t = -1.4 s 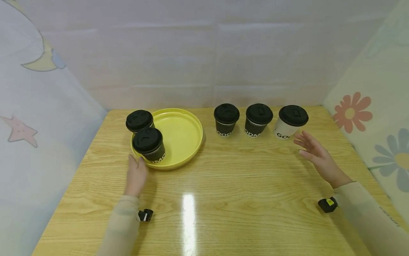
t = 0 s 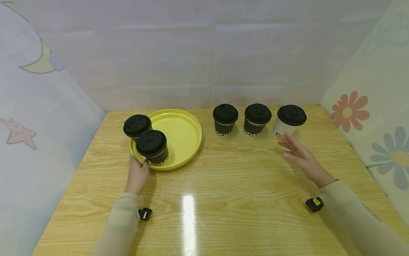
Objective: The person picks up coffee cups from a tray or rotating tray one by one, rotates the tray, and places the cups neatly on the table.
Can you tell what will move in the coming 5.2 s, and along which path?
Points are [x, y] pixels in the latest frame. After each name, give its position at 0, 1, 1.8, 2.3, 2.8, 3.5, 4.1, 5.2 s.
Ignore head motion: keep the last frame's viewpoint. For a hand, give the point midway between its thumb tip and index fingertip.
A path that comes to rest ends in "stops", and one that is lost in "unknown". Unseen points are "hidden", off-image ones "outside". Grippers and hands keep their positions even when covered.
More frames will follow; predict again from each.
right hand: [290, 143] [279, 142] [270, 142] unknown

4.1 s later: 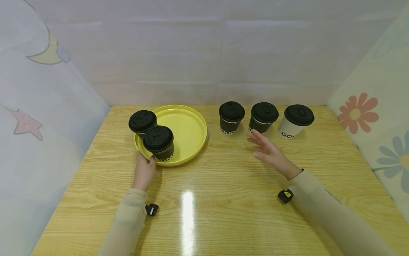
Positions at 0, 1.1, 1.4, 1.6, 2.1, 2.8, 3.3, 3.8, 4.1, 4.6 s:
right hand: [258, 141] [242, 139] [238, 139] [235, 138] [230, 138] [222, 138] [215, 138] [209, 139] [207, 139] [203, 139]

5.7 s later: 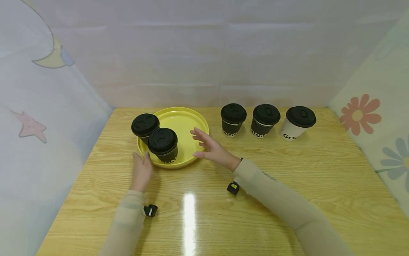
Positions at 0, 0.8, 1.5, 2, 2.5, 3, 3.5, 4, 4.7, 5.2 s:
black lidded coffee cup: [164, 146] [164, 146] [171, 146] [171, 146] [173, 146] [175, 145] [176, 145] [177, 144] [179, 142] [189, 134]
black lidded coffee cup: [146, 128] [146, 129] [148, 134] [148, 134] [149, 136] [150, 137] stops
left hand: [141, 152] [143, 151] [148, 154] [146, 153] [149, 156] [149, 156] [151, 157] [154, 157] unknown
right hand: [197, 140] [191, 140] [189, 141] [189, 140] [189, 140] [188, 139] [187, 139] [187, 138] [183, 140] [193, 133]

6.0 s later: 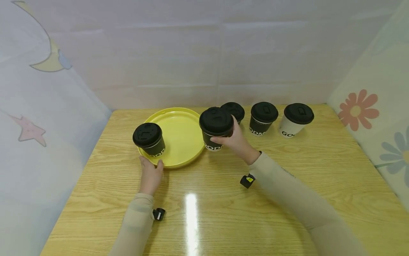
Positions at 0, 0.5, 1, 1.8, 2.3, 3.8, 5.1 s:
black lidded coffee cup: [216, 129] [228, 129] [232, 132] [235, 134] [235, 138] [237, 141] [235, 142]
right hand: [220, 124] [231, 125] [236, 127] [241, 131] [240, 135] [240, 139] [256, 138]

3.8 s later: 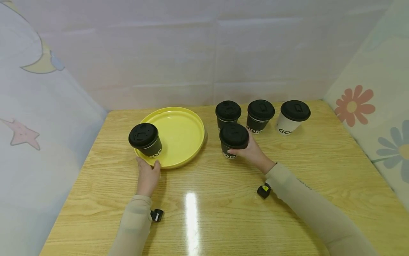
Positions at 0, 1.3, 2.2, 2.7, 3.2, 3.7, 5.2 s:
right hand: [238, 138] [253, 137] [260, 125] [245, 125] [231, 130] [220, 131] [197, 134]

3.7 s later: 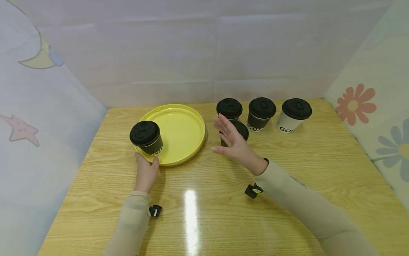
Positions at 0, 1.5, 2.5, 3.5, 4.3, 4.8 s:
right hand: [222, 129] [199, 132] [188, 134] [180, 135] [177, 136] [176, 136]

